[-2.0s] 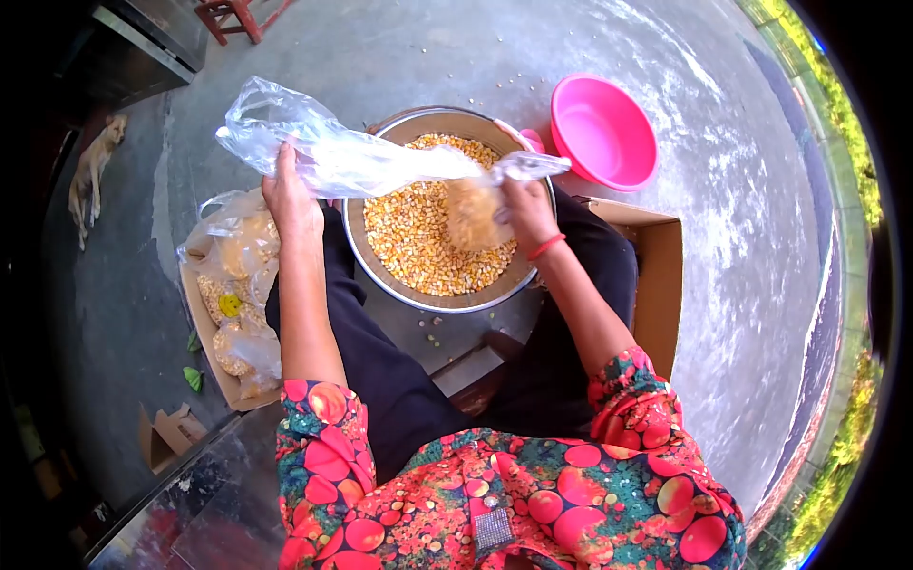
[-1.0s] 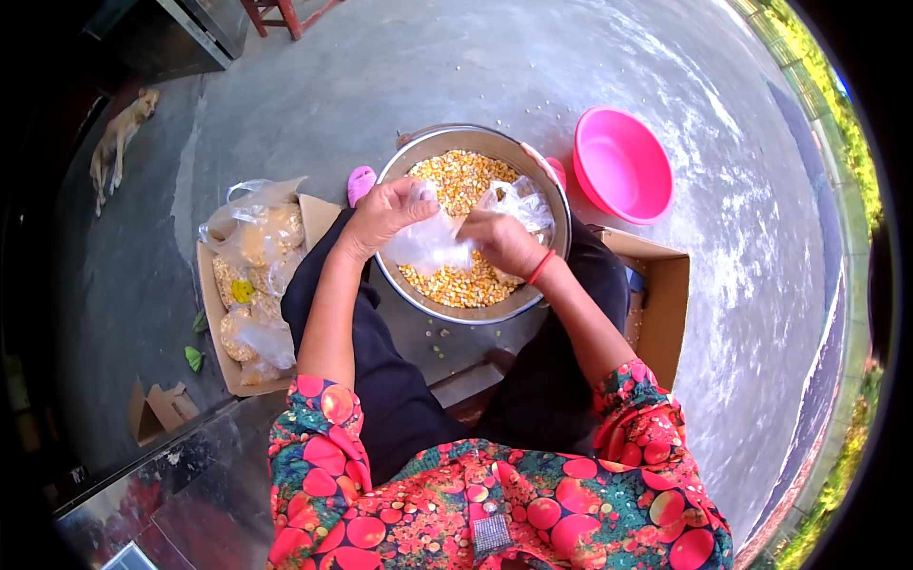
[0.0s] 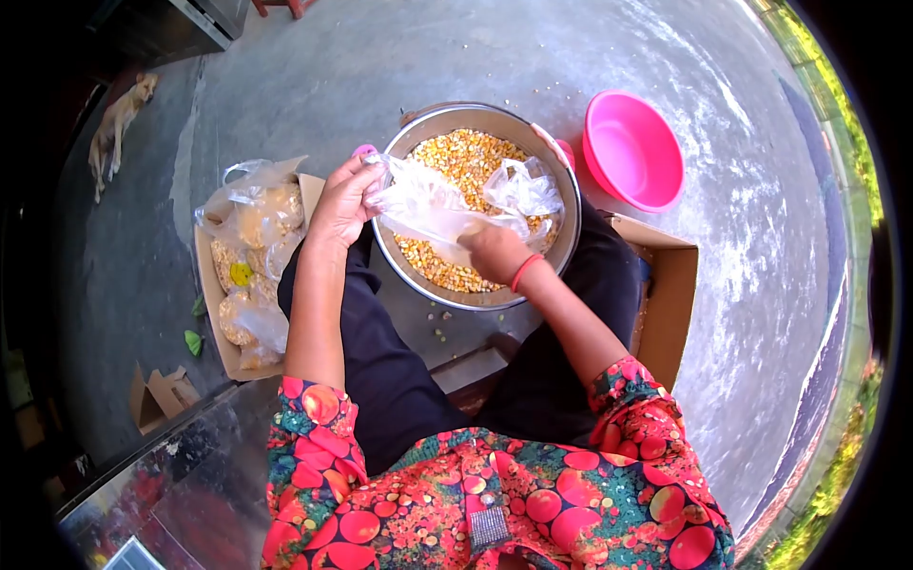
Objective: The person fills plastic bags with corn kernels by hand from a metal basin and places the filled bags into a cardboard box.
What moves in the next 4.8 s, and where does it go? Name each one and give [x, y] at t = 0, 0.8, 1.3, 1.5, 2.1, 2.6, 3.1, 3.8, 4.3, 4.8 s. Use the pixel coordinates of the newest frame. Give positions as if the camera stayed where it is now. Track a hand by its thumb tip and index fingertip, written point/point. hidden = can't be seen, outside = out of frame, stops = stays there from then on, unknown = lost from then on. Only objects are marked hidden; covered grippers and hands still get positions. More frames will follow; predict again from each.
clear plastic bag: [425, 211] [437, 230] [454, 252] [453, 256] [460, 271] [443, 245] [453, 252] [445, 243] [463, 259] [465, 247]
handful of yellow corn kernels: hidden hidden hidden hidden hidden hidden [445, 246] hidden hidden [476, 173]
left hand: [378, 164]/[387, 152] [392, 167]/[407, 168] [418, 222]/[415, 219] [427, 219]/[423, 231] [453, 241]/[444, 255] [425, 200]/[441, 186] [421, 185]/[419, 194] [426, 212]/[430, 202] [448, 230]/[458, 226] [440, 224]/[440, 196]
right hand: [473, 255]/[470, 248] [482, 261]/[465, 244] [479, 218]/[472, 219] [465, 218]/[460, 188] [463, 197]/[458, 197] [464, 184]/[463, 176] [427, 228]/[426, 241] [484, 282]/[472, 279] [458, 198]/[450, 171] [473, 153]/[465, 161]

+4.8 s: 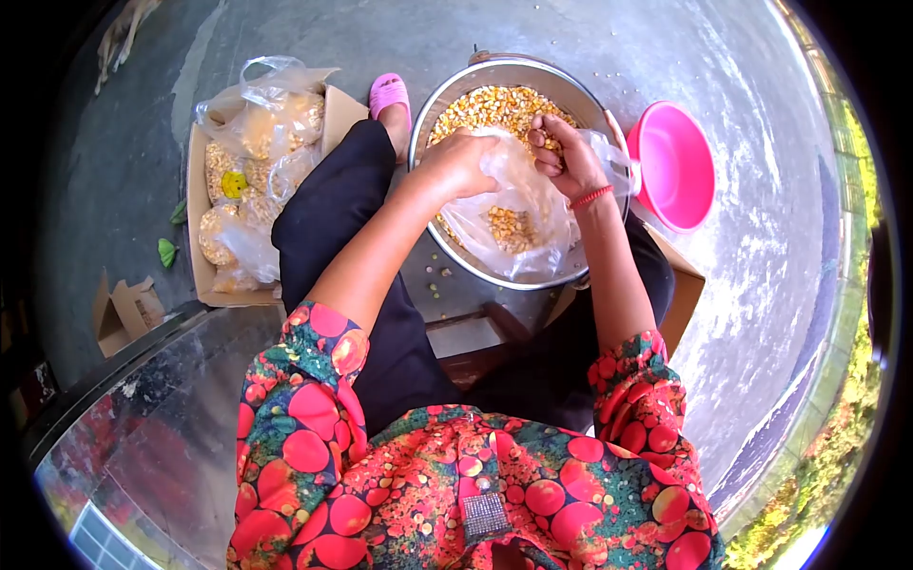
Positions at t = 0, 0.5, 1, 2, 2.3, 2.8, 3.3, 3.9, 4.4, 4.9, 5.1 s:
clear plastic bag: [506, 214] [501, 210] [508, 225] [503, 220] [501, 219] [506, 212] [509, 214] [512, 229] [507, 221] [510, 229] [511, 232]
handful of yellow corn kernels: [545, 141] hidden hidden hidden hidden [545, 141] [526, 138] [507, 136] hidden hidden hidden
left hand: [488, 182]/[493, 151] [478, 156]/[487, 105] [470, 193]/[497, 168] [465, 182]/[485, 164] [490, 171]/[504, 155] [477, 179]/[484, 154] [478, 188]/[500, 169] [485, 206]/[498, 193] [472, 176]/[494, 163] [472, 193]/[501, 184] [468, 196]/[497, 187]
right hand: [549, 119]/[537, 125] [500, 185]/[494, 172] [509, 157]/[511, 133] [527, 146]/[520, 129] [515, 164]/[508, 151] [554, 112]/[538, 124] [534, 132]/[527, 130] [507, 116]/[496, 121] [515, 202]/[506, 202] [508, 140]/[514, 125] [495, 140]/[491, 133]

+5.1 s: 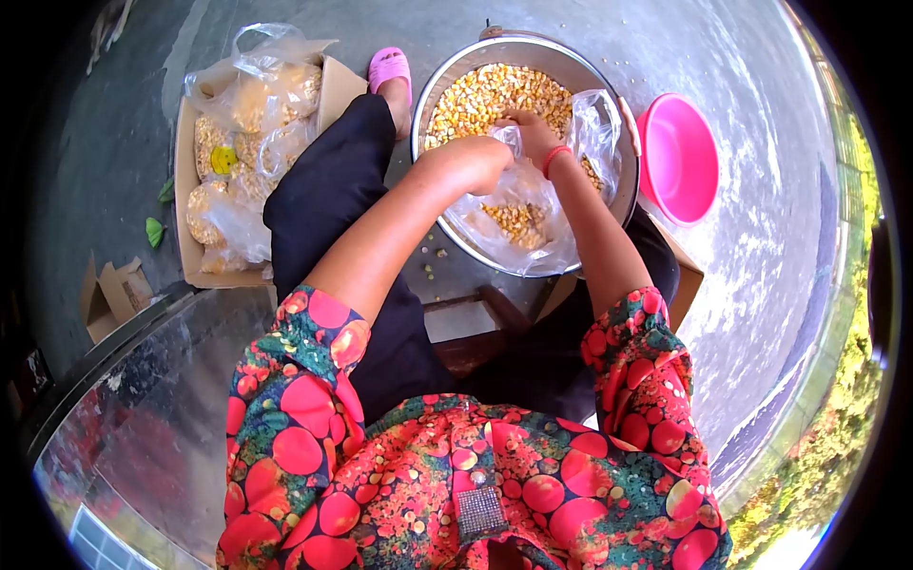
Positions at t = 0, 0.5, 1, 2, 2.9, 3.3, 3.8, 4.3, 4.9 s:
handful of yellow corn kernels: hidden [559, 149] [552, 159] [538, 179] [539, 183] [539, 185] [528, 144] [519, 113] hidden
left hand: [473, 176]/[503, 169] [477, 147]/[505, 129] [476, 167]/[505, 158] [474, 149]/[501, 135] [472, 181]/[502, 175] [477, 147]/[499, 136] [479, 188]/[500, 175] [482, 183]/[497, 172] [474, 170]/[501, 162]
right hand: [501, 120]/[497, 112] [560, 123]/[545, 133] [543, 118]/[532, 119] [534, 162]/[518, 167] [500, 111]/[492, 107] [534, 161]/[520, 170] [529, 114]/[526, 110] [520, 89]/[505, 89] [537, 146]/[523, 156]

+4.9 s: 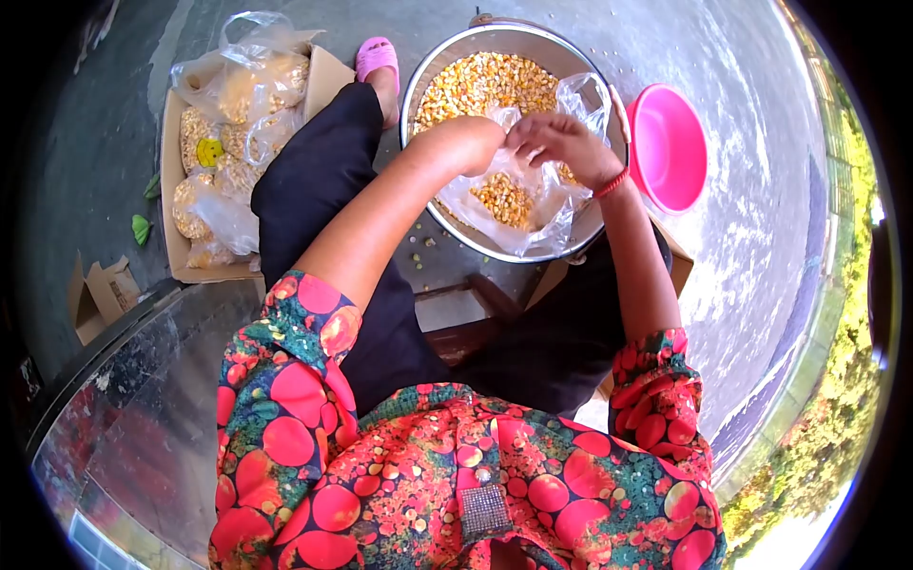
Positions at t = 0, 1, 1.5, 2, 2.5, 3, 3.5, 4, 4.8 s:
handful of yellow corn kernels: hidden [542, 120] [541, 129] [540, 138] [539, 147] [532, 157] [524, 168] [517, 178] hidden
left hand: [463, 155]/[490, 148] [465, 152]/[489, 146] [470, 157]/[500, 151] [477, 183]/[486, 177] [464, 148]/[487, 141] [474, 179]/[487, 172] [478, 186]/[483, 174] [465, 149]/[486, 139] [477, 182]/[482, 171]
right hand: [527, 130]/[513, 140] [541, 89]/[528, 106] [530, 116]/[524, 121] [460, 108]/[462, 115] [531, 120]/[519, 136] [521, 106]/[514, 110] [475, 93]/[466, 94] [521, 170]/[506, 173] [469, 109]/[473, 110]

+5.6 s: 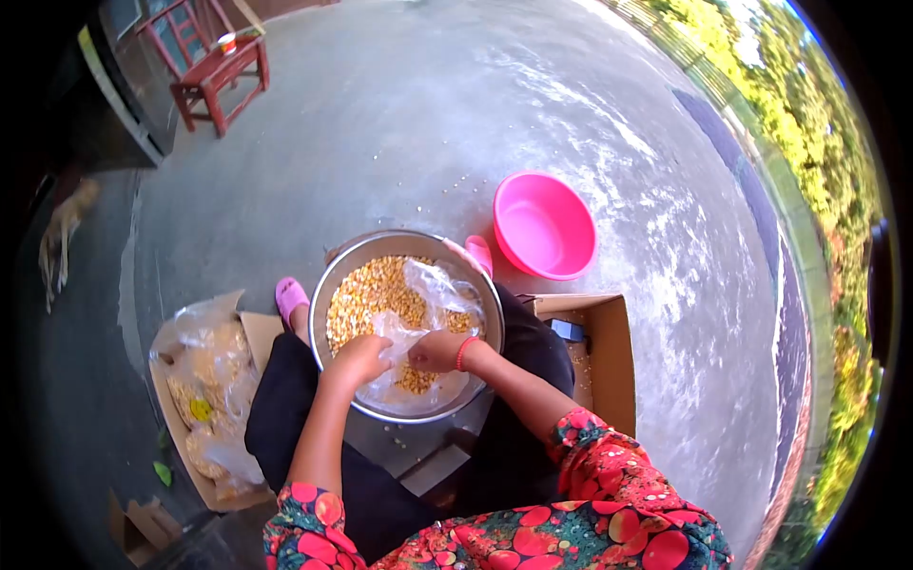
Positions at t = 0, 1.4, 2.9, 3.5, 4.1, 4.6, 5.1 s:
left hand: [389, 366]/[388, 346] [383, 359]/[376, 338] [365, 345]/[373, 322] [380, 370]/[388, 351] [360, 340]/[366, 321] [386, 377]/[390, 351] [370, 363]/[375, 340]
right hand: [417, 366]/[420, 366] [404, 339]/[401, 329] [395, 316]/[388, 321] [377, 323]/[377, 324] [390, 349]/[386, 352] [380, 330]/[378, 319] [380, 295]/[374, 303]

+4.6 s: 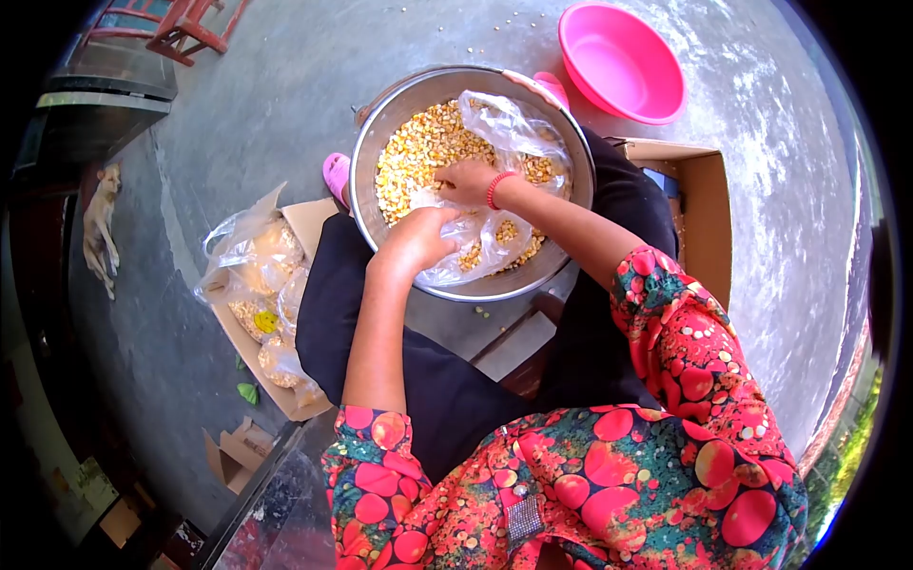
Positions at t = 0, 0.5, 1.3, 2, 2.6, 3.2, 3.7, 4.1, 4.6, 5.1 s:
handful of yellow corn kernels: hidden [445, 164] [452, 191] [459, 217] [458, 211] [457, 205] [452, 188] [449, 175] [445, 161] hidden
left hand: [454, 249]/[456, 215] [433, 232]/[436, 203] [441, 239]/[451, 216] [428, 221]/[429, 214] [441, 236]/[455, 221] [424, 221]/[424, 214] [435, 224]/[446, 214] [445, 228]/[448, 219] [439, 224]/[443, 217] [431, 219]/[439, 209]
right hand: [443, 190]/[439, 177] [431, 148]/[425, 160] [448, 182]/[442, 175] [444, 210]/[440, 224] [450, 181]/[443, 173] [435, 198]/[433, 209] [461, 157]/[449, 149] [446, 192]/[445, 183] [432, 151]/[427, 156] [461, 224]/[450, 228]

